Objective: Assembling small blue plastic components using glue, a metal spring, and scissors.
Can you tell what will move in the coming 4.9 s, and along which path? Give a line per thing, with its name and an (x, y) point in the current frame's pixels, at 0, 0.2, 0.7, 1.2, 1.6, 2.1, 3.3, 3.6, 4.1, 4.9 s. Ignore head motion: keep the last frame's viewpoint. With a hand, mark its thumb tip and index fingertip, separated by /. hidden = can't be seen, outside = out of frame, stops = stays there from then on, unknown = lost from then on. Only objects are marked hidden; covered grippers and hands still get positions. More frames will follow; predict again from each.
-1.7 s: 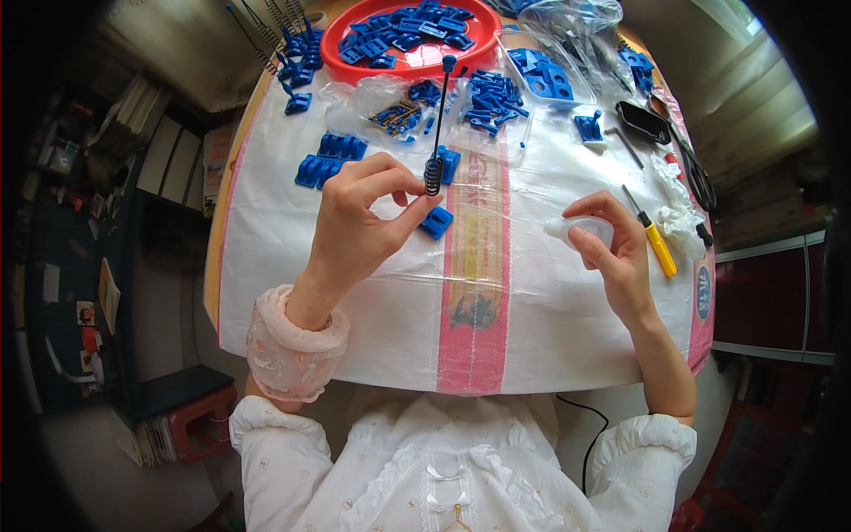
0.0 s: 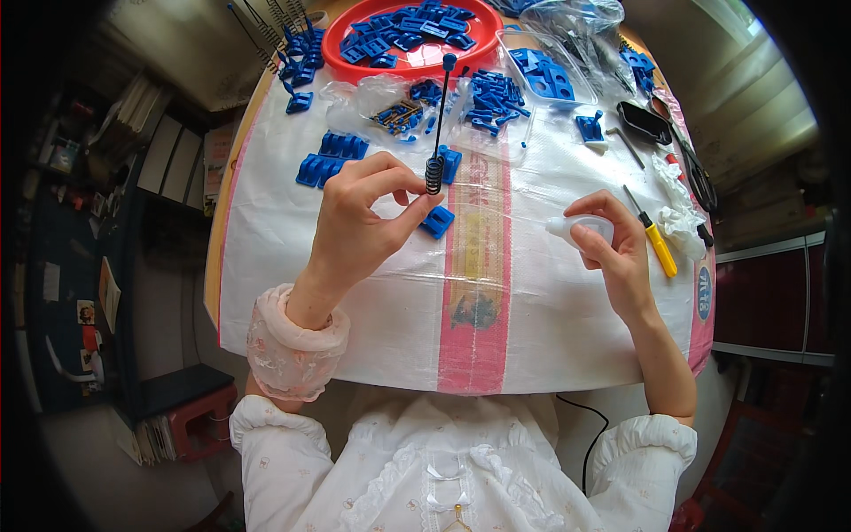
black spring rod with blue tip and base: hidden (434, 173) (434, 174) (433, 173) (433, 173) (435, 176) (441, 179) (438, 178) (430, 174) (405, 170)
small white glue bottle: (582, 230) (581, 229) (581, 227) (582, 228) (585, 227) (586, 223) (580, 226) (582, 226) (594, 223) (574, 203)
right hand: (573, 230)/(569, 215) (573, 230)/(568, 214) (573, 227)/(570, 214) (574, 228)/(571, 214) (581, 222)/(574, 213) (585, 216)/(577, 209) (575, 220)/(569, 209) (576, 220)/(571, 210) (592, 215)/(584, 206) (570, 189)/(561, 187)

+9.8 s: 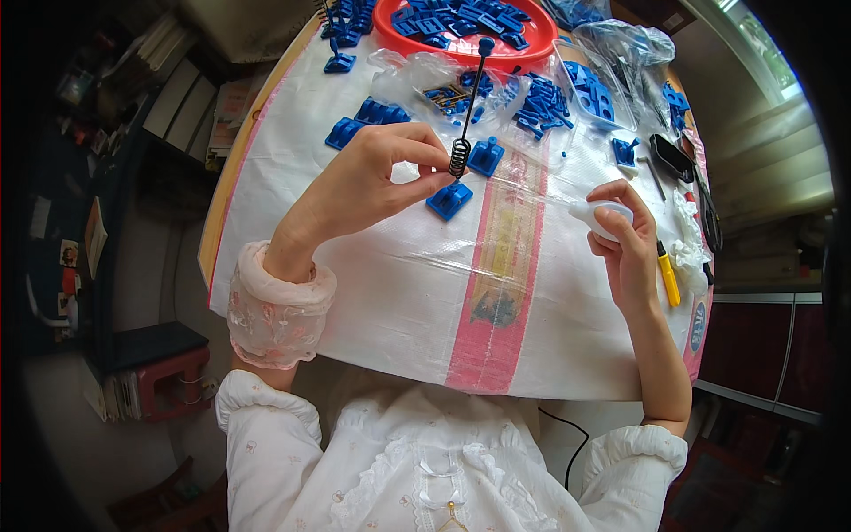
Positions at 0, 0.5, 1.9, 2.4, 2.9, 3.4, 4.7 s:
black spring rod with blue tip and base: (459, 157) hidden (462, 156) (471, 156) (470, 151) (477, 149) (478, 149)

